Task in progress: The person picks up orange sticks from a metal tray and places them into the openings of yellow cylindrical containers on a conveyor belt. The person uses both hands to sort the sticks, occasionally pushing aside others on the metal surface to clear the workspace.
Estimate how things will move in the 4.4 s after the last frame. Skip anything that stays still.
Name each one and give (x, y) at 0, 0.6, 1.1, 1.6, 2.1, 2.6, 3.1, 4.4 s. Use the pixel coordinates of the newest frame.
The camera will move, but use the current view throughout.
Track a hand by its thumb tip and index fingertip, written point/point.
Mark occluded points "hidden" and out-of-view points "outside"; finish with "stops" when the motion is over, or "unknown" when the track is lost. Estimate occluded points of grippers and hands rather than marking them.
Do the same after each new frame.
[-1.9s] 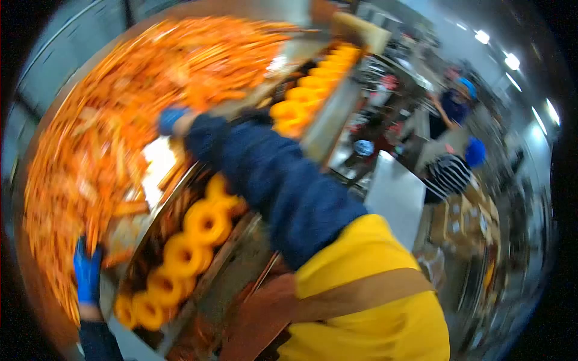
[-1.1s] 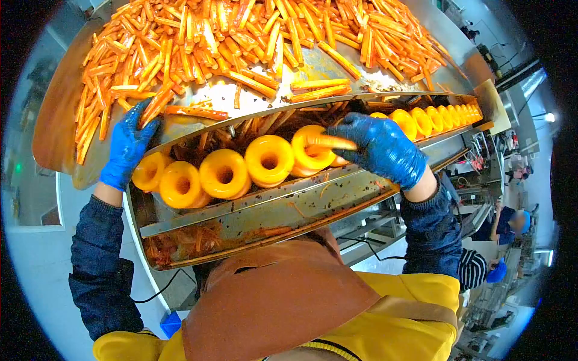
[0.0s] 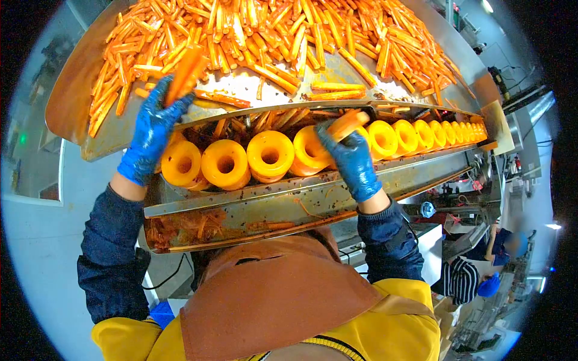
small bunch of orange sticks: (347, 125) (333, 126) (275, 151) hidden hidden hidden hidden hidden
small bunch of orange sticks: (184, 76) (211, 103) (223, 69) hidden hidden hidden hidden hidden
small bunch of orange sticks: (337, 90) (337, 90) (337, 90) (331, 93) (356, 71) (301, 135) (222, 135) hidden
small bunch of orange sticks: (275, 77) (275, 77) (275, 77) (275, 77) (280, 66) (216, 141) (150, 154) (165, 168)
single orange stick: hidden hidden hidden hidden hidden (205, 188) (212, 242) hidden
left hand: (190, 100)/(180, 82) (232, 121)/(243, 100) (223, 80)/(219, 71) (253, 104)/(265, 87) (266, 78)/(275, 56) (215, 150)/(219, 131) (158, 130)/(162, 114) (152, 181)/(157, 164)
right hand: (320, 136)/(323, 127) (330, 121)/(329, 114) (272, 151)/(276, 131) (337, 112)/(333, 87) (347, 69)/(356, 62) (286, 137)/(288, 131) (208, 142)/(211, 132) (301, 70)/(311, 61)

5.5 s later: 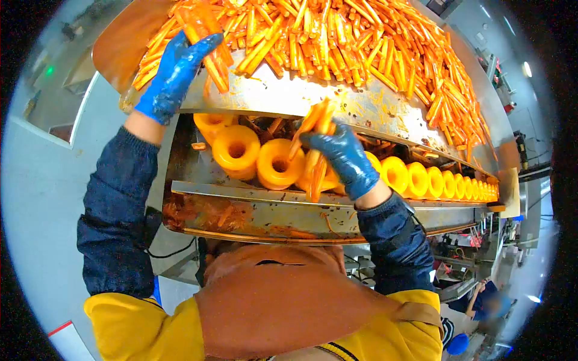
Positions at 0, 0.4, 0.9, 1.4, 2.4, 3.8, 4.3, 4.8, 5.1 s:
small bunch of orange sticks: (314, 144) (262, 115) (299, 117) (265, 144) (300, 110) hidden hidden hidden hidden
small bunch of orange sticks: (206, 47) (182, 99) (185, 100) (182, 103) (189, 105) (236, 138) (230, 121) (235, 128) (219, 123)
left hand: (220, 38)/(217, 33) (169, 86)/(176, 78) (170, 92)/(178, 85) (166, 93)/(175, 86) (190, 93)/(197, 80) (248, 144)/(250, 135) (242, 119)/(246, 110) (252, 123)/(254, 121) (244, 136)/(244, 129)
right hand: (307, 137)/(305, 130) (247, 123)/(245, 104) (286, 105)/(280, 95) (250, 146)/(266, 144) (288, 101)/(276, 109) (407, 111)/(410, 111) stops

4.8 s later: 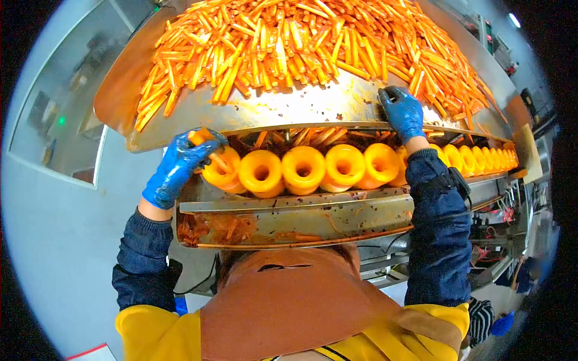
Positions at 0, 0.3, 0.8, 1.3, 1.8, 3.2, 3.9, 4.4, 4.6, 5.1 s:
pile of orange sticks: (307, 47) (307, 47) (314, 36) (305, 32) (282, 36) stops
small bunch of orange sticks: hidden hidden hidden (326, 64) (365, 85) (334, 141) (324, 137) hidden hidden hidden
small bunch of orange sticks: hidden hidden hidden hidden hidden hidden hidden hidden (345, 79) (335, 106)
small bunch of orange sticks: hidden hidden hidden (238, 79) (229, 93) stops
left hand: (215, 139)/(220, 138) (216, 152)/(218, 146) (254, 63)/(237, 51) (237, 90)/(246, 66) (222, 111)/(220, 80) (223, 108)/(218, 84) stops
right hand: (382, 90)/(386, 92) (381, 91)/(387, 93) (330, 49)/(342, 56) (330, 76)/(338, 68) (356, 84)/(367, 68) (311, 146)/(309, 135) (299, 134)/(296, 135) (338, 87)/(357, 82) (344, 92)/(355, 82) (325, 94)/(317, 86)

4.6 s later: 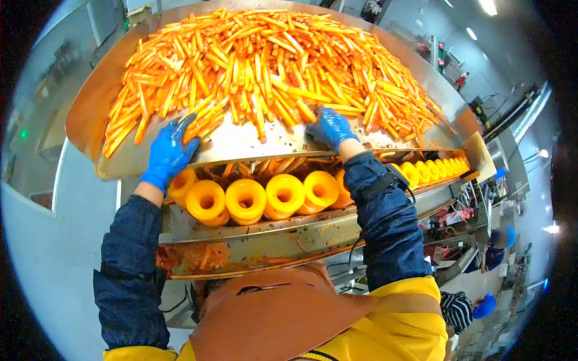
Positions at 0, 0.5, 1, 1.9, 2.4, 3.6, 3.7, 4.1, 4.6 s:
small bunch of orange sticks: (309, 112) (311, 140) (291, 177) hidden hidden hidden hidden hidden hidden
small bunch of orange sticks: hidden hidden hidden hidden (282, 111) (274, 166) (256, 183) (242, 170) (231, 177)
small bunch of orange sticks: (204, 122) (204, 122) (204, 122) (204, 122) (210, 118) (188, 137) (186, 138) (175, 164) (170, 186)
left hand: (197, 140)/(193, 115) (197, 139)/(192, 115) (198, 139)/(193, 115) (196, 139)/(190, 112) (207, 138)/(201, 117) (187, 108)/(190, 111) (181, 109)/(184, 109) (168, 139)/(175, 131) (155, 159)/(168, 154)
right hand: (308, 124)/(318, 114) (303, 131)/(294, 122) (283, 185)/(284, 182) (226, 198)/(234, 179) (281, 116)/(282, 105) (285, 185)/(283, 170) (279, 185)/(275, 177) (247, 182)/(243, 168) (216, 163)/(207, 158)

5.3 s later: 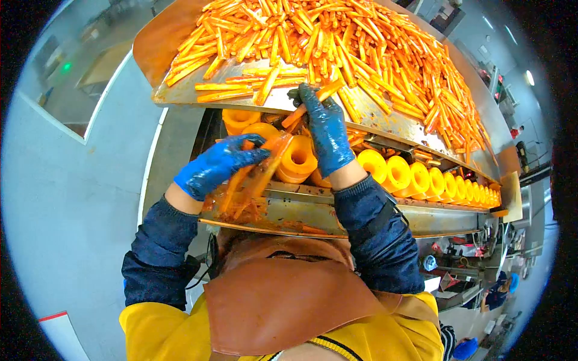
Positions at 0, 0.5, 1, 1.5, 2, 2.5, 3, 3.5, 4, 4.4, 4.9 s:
small bunch of orange sticks: (312, 102) (298, 148) (347, 137) (305, 131) hidden hidden hidden hidden hidden hidden hidden
small bunch of orange sticks: (253, 176) (235, 143) (242, 148) (250, 128) (241, 109) hidden hidden hidden hidden hidden hidden
small bunch of orange sticks: (224, 91) (224, 91) (224, 91) (224, 91) (224, 91) (240, 79) (275, 60) (234, 100) (227, 112) hidden hidden
left hand: (264, 154)/(265, 146) (241, 111)/(247, 114) (261, 123)/(267, 116) (269, 114)/(263, 93) (258, 120)/(258, 106) (230, 85)/(240, 61) (287, 67)/(282, 59) (246, 94)/(249, 81) (237, 102)/(236, 101) (257, 103)/(251, 99) (274, 83)/(271, 72)
right hand: (303, 89)/(292, 92) (287, 145)/(294, 137) (341, 129)/(339, 137) (292, 130)/(294, 129) (366, 119)/(369, 106) (399, 118)/(400, 117) stops

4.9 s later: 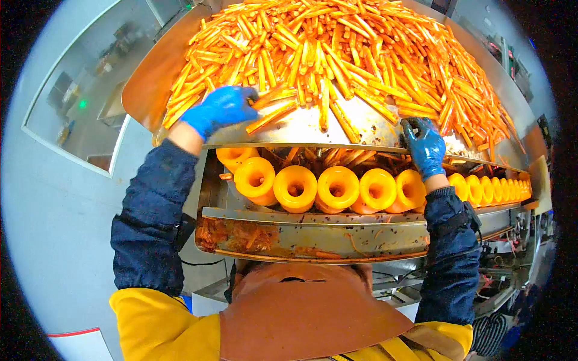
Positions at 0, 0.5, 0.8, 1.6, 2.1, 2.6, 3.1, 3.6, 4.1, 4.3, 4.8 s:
pile of orange sticks: (339, 56) (339, 56) (339, 56) (339, 56) (339, 56) (339, 56) (335, 53) (332, 67) (341, 67) (341, 65) (358, 65)
small bunch of orange sticks: (271, 105) (278, 94) (233, 96) (229, 170) (236, 173) (208, 162) hidden hidden hidden hidden hidden
left hand: (256, 115)/(254, 102) (272, 107)/(270, 93) (244, 90)/(244, 89) (236, 161)/(237, 158) (238, 155)/(244, 140) (208, 137)/(215, 128) (199, 84)/(192, 69) (260, 49)/(250, 48) (285, 89)/(268, 56) (259, 124)/(257, 83) (329, 85)/(322, 57)

